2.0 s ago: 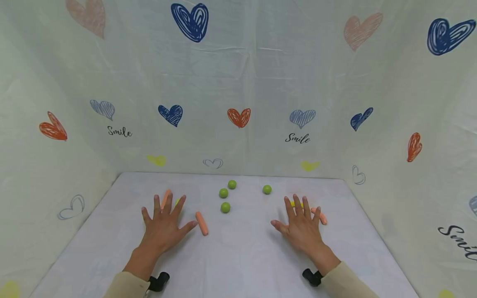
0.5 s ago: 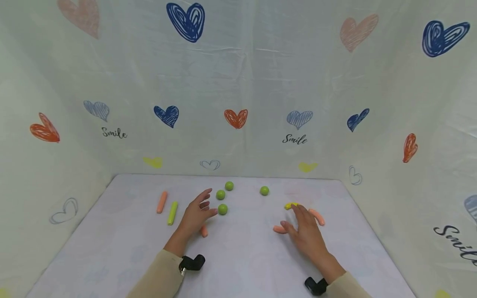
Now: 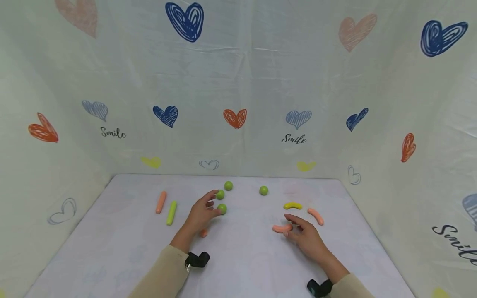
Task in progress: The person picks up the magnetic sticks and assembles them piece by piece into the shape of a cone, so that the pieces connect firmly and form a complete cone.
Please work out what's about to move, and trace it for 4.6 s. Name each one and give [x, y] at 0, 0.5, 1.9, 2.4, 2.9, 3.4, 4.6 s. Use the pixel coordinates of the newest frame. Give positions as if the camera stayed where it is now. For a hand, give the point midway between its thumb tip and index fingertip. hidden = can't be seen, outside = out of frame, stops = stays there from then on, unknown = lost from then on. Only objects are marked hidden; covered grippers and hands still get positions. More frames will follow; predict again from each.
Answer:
green magnetic ball: [222, 209] [223, 208] [231, 219] [238, 222] [241, 223] stops
curved pink magnetic stick: [282, 229] [282, 229] [280, 223] [274, 220] [271, 221] [265, 219] [253, 234]
left hand: [217, 202] [222, 204] [231, 221] [238, 225] stops
right hand: [283, 225] [279, 227] [279, 222] [273, 222] [269, 225] [259, 219] [249, 231]

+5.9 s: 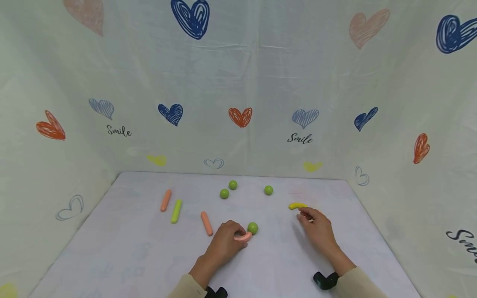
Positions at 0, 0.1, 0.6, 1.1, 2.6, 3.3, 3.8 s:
curved pink magnetic stick: [322, 216] [322, 216] [322, 216] [317, 218] [318, 216] [302, 212] [282, 215]
right hand: [299, 215] [309, 212] [329, 214] [319, 216] [316, 212] [301, 208] [280, 212]

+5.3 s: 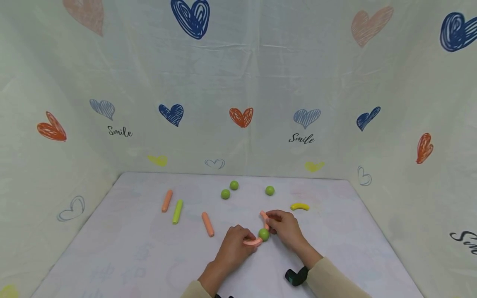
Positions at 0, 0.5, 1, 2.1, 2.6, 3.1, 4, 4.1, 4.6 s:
green magnetic ball: [225, 195] [225, 195] [225, 195] [225, 195] [226, 193] [232, 199] [251, 213] stops
curved pink magnetic stick: [253, 243] [259, 243] [264, 245] [263, 249] stops
left hand: [255, 248] [260, 249] [261, 245] [227, 191] [227, 195] [231, 201] [250, 216] stops
right hand: [265, 219] [264, 227] [264, 232] [264, 233] stops

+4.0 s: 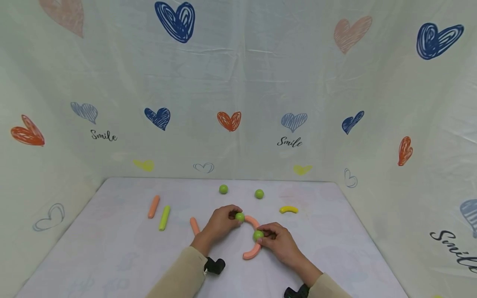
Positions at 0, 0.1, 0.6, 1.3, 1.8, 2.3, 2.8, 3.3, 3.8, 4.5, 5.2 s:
green magnetic ball: [258, 236] [258, 236] [258, 238] [257, 243] [256, 245] [256, 246] [255, 245] [255, 245] [250, 247] [246, 248] hidden
green magnetic ball: [240, 217] [240, 217] [242, 218] [247, 220] [249, 219] [250, 220] [250, 219] [250, 219] [257, 222] [259, 225] [264, 231]
curved pink magnetic stick: [253, 253] [253, 253] [251, 255] [246, 257] [244, 257] [243, 256] [242, 255] [247, 252] [239, 249] hidden hidden
curved pink magnetic stick: [253, 221] [253, 221] [254, 222] [257, 226] [259, 228] [259, 228] [259, 228] [259, 228] [261, 232] [258, 238] [257, 242]
left hand: [239, 220] [239, 220] [241, 220] [246, 222] [246, 222] [247, 223] [245, 235] [249, 253] [241, 254] [245, 239] [248, 245]
right hand: [255, 238] [255, 238] [255, 240] [256, 244] [255, 246] [254, 247] [254, 247] [253, 247] [251, 250] [257, 245] [273, 236]

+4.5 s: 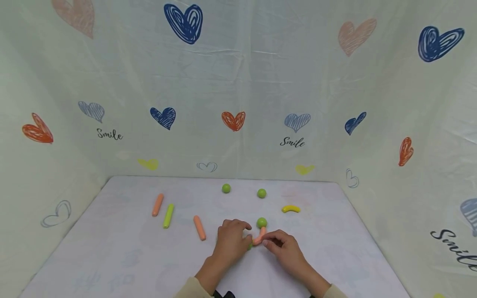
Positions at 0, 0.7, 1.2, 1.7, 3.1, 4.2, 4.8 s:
green magnetic ball: [262, 223] [267, 230] [263, 236] stops
curved pink magnetic stick: [261, 237] [260, 240] [253, 243] stops
left hand: [248, 237] [251, 243] [246, 245] [246, 246] [253, 245] stops
right hand: [260, 243] [275, 234] [289, 220] [293, 209] [290, 211] [280, 217] [280, 215]

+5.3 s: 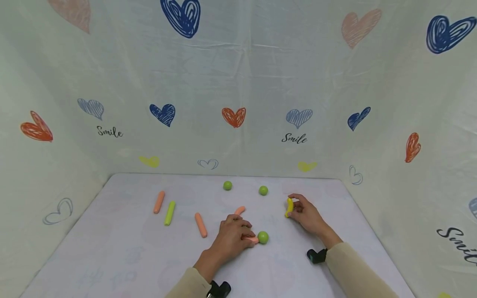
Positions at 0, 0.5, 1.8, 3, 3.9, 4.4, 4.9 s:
curved pink magnetic stick: [239, 211] [239, 211] [239, 211] [237, 220] [238, 221] [237, 225] [237, 225]
curved yellow magnetic stick: [290, 207] [290, 204] [266, 219] stops
left hand: [253, 242] [253, 242] [253, 241] [255, 248] [249, 245] [240, 227] [224, 190]
right hand: [287, 207] [289, 203] [263, 217] [263, 224] [265, 236] stops

